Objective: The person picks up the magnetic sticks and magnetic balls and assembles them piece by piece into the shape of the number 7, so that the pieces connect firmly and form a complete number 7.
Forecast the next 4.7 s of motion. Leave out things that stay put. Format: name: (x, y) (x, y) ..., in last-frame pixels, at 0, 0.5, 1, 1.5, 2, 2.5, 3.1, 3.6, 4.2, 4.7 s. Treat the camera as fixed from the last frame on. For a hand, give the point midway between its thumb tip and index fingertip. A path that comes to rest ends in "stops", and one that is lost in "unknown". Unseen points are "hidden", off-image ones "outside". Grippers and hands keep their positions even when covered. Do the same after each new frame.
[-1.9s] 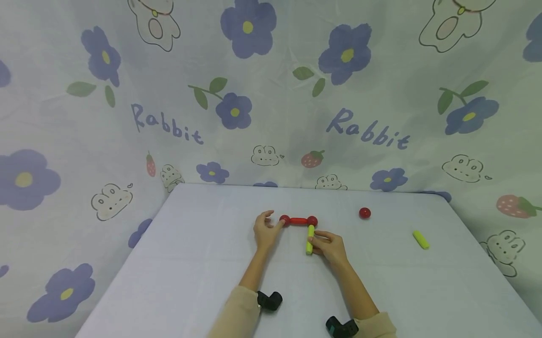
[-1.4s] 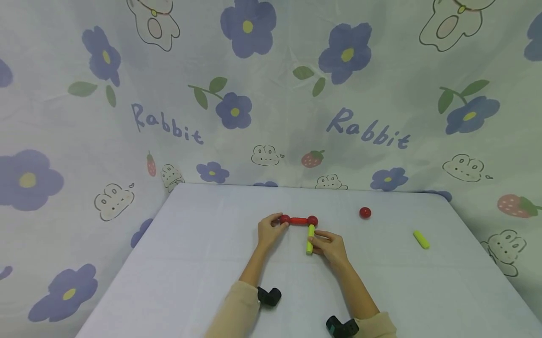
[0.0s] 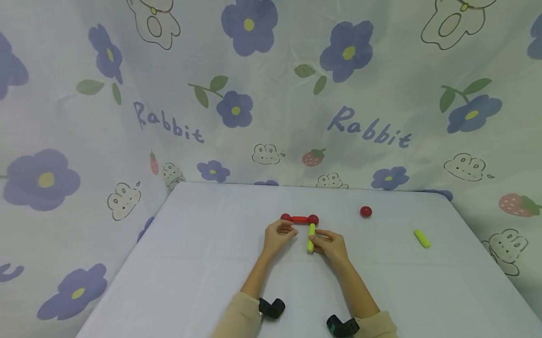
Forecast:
left hand: (290, 230) (301, 235) (306, 236) stops
right hand: (308, 237) (308, 236) (311, 237) (312, 238) (311, 239) (321, 239) (375, 240) (421, 244) (429, 238) (422, 237)

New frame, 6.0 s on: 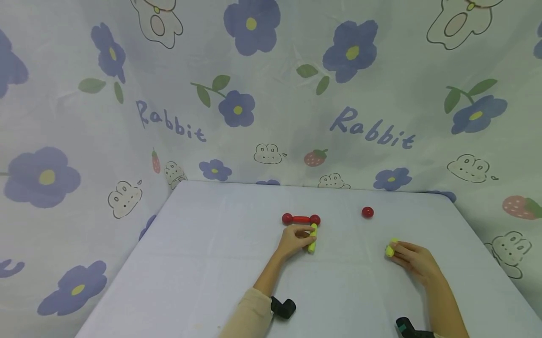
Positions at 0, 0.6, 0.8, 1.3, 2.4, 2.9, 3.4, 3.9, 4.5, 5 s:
short yellow magnetic stick: (392, 248) (363, 253) (354, 254) (332, 258) (310, 256) (309, 256) (308, 256) (309, 256) (311, 257) (315, 256)
right hand: (393, 247) (363, 252) (353, 253) (331, 256) (307, 253) (304, 254) (304, 254) (305, 254) (307, 254) (313, 254)

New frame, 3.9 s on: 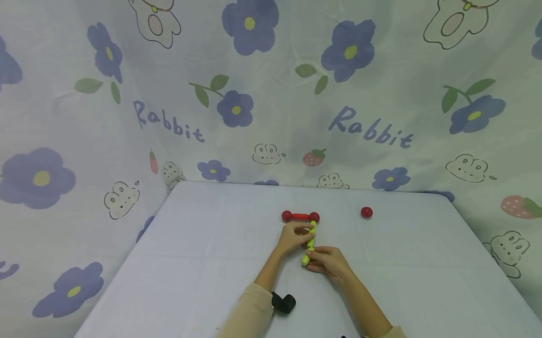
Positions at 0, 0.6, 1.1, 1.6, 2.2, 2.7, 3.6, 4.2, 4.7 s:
short yellow magnetic stick: (308, 256) (309, 257) (314, 256) (333, 251) (336, 252) (336, 249) (311, 267) (303, 259) (306, 258)
right hand: (303, 254) (306, 255) (311, 254) (332, 248) (331, 255) (330, 252) (307, 264) (298, 256) (302, 256)

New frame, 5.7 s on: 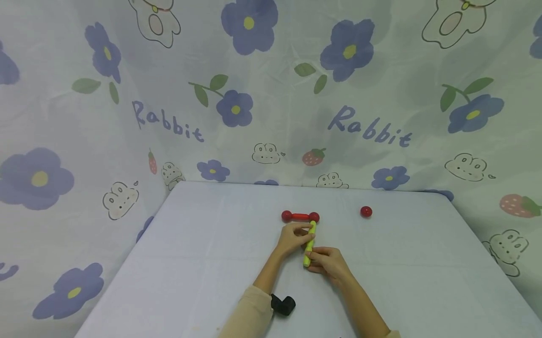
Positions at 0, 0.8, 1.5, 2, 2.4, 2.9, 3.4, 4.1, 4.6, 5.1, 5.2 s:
red magnetic ball: (366, 211) (366, 211) (366, 211) (366, 211) (366, 211) (366, 211) (366, 211) (367, 213) (364, 223) (352, 237) (348, 241)
left hand: (309, 233) (306, 243) (306, 246) stops
right hand: (303, 255) (305, 254) (305, 258) (311, 263) (345, 247) (372, 225) (368, 213) (365, 212) (361, 222) (349, 236) (344, 241)

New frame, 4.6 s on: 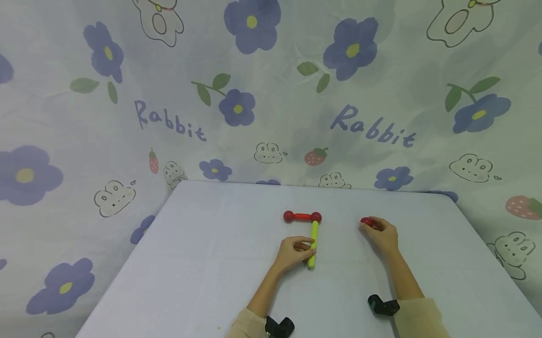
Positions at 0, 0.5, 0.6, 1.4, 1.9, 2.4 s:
red magnetic ball: (367, 223) (355, 238) (350, 242) (324, 268) (315, 269) (313, 266)
right hand: (364, 223) (351, 237) (346, 241) (317, 269) (308, 271) (306, 268)

